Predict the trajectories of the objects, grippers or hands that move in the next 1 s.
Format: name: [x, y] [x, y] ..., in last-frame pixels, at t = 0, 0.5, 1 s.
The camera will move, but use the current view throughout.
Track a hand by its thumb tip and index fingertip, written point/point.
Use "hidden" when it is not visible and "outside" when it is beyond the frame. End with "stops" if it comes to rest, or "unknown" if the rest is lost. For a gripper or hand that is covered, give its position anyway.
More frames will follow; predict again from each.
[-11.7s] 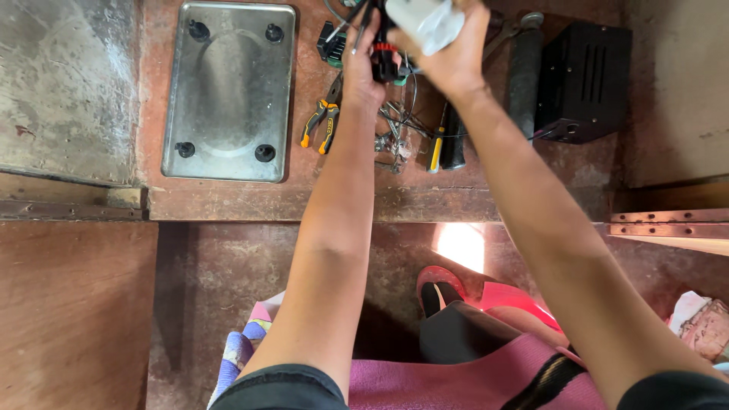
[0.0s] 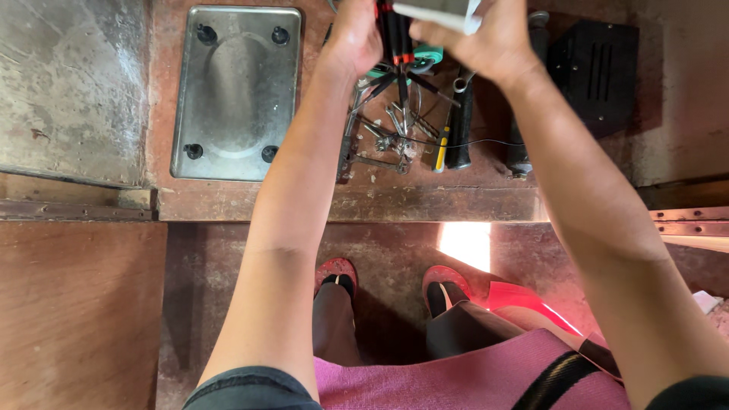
white and grey handheld sprayer: [439, 11] [431, 16] [425, 31]
left hand: outside/[401, 0] outside outside
right hand: [416, 33]/[425, 3] [411, 38]/[421, 7] [407, 63]/[411, 25]

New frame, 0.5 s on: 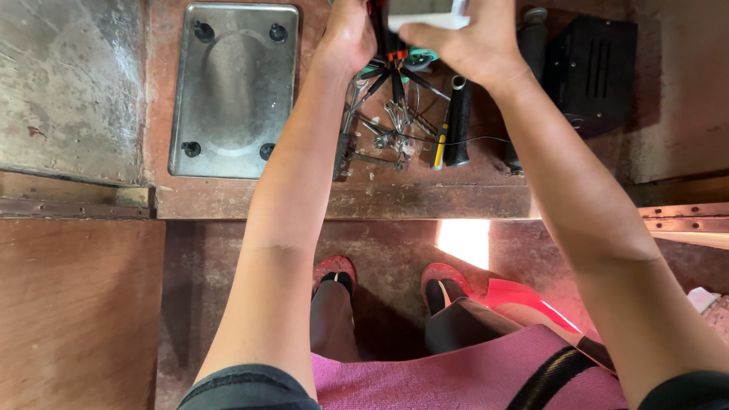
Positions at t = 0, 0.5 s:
white and grey handheld sprayer: [428, 14] [422, 29]
right hand: [409, 36]/[418, 5] [404, 60]/[409, 23]

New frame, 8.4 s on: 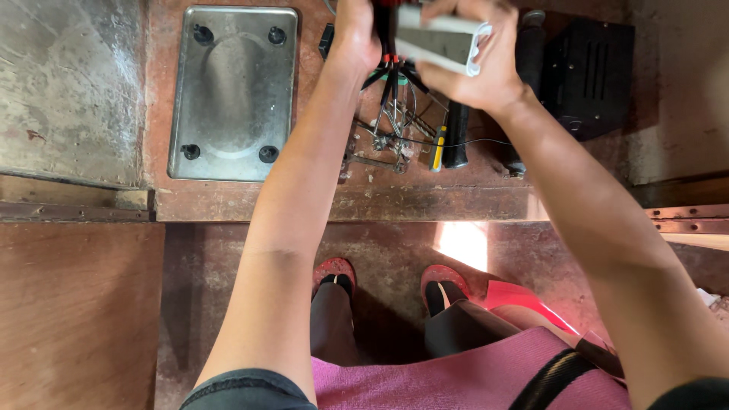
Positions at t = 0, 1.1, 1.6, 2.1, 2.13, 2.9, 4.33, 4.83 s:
white and grey handheld sprayer: [442, 43] [446, 13] [447, 25] [447, 36] [445, 36] [457, 6] [452, 17] [468, 21]
right hand: [420, 65]/[438, 24] [423, 41]/[435, 7] unknown

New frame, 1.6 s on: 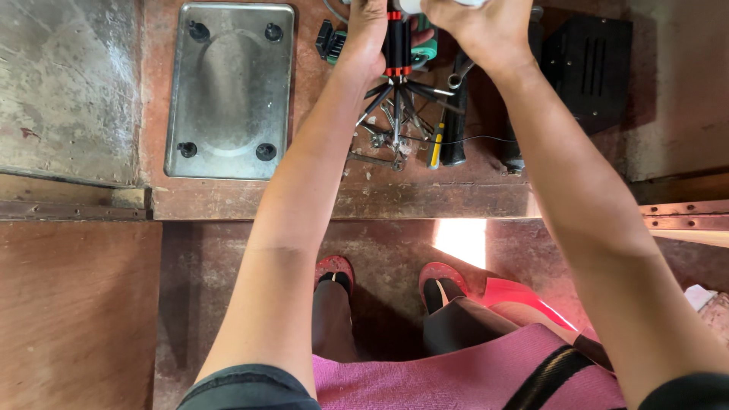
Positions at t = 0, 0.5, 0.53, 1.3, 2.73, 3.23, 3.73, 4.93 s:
black and red multi-bit screwdriver: [396, 46] [387, 37] [387, 36] [384, 46] [391, 39] [397, 30] [390, 38] [385, 52]
white and grey handheld sprayer: [442, 21] [442, 32] [440, 33] [452, 3] [448, 14] [463, 18] [443, 5] [448, 11]

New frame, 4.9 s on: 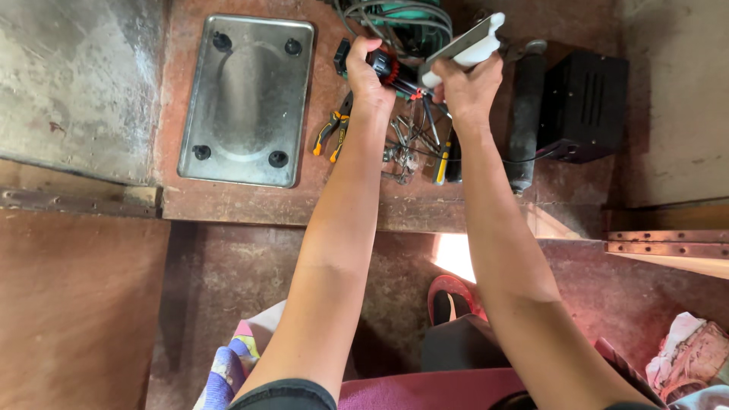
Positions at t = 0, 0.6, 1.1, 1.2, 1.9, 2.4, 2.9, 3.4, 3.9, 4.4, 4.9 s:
black and red multi-bit screwdriver: [401, 77] [401, 77] [395, 87] [401, 92] [403, 83] [382, 63] [416, 118] [411, 110] [403, 107] [418, 110] [423, 108]
white and grey handheld sprayer: [464, 48] [453, 56] [440, 73] [450, 83] [497, 85] [480, 59] [543, 64] [454, 133] [460, 86] [527, 39] [485, 78]
left hand: [372, 40]/[373, 45] [397, 41]/[408, 46] [391, 63]/[397, 61] [391, 75]/[399, 66] [383, 78]/[394, 65] [373, 28]/[371, 36] [396, 78]/[418, 83] [403, 73]/[424, 79] [401, 66]/[420, 70] [409, 73]/[429, 77] [421, 69]/[436, 68]
right hand: [437, 63]/[444, 56] [428, 68]/[442, 48] [422, 87]/[436, 64] [430, 93]/[444, 71] [488, 113]/[487, 97] [472, 86]/[459, 60] [529, 91]/[510, 69] [425, 131]/[443, 98] [416, 103]/[439, 78] [473, 61]/[504, 34] [449, 107]/[457, 73]

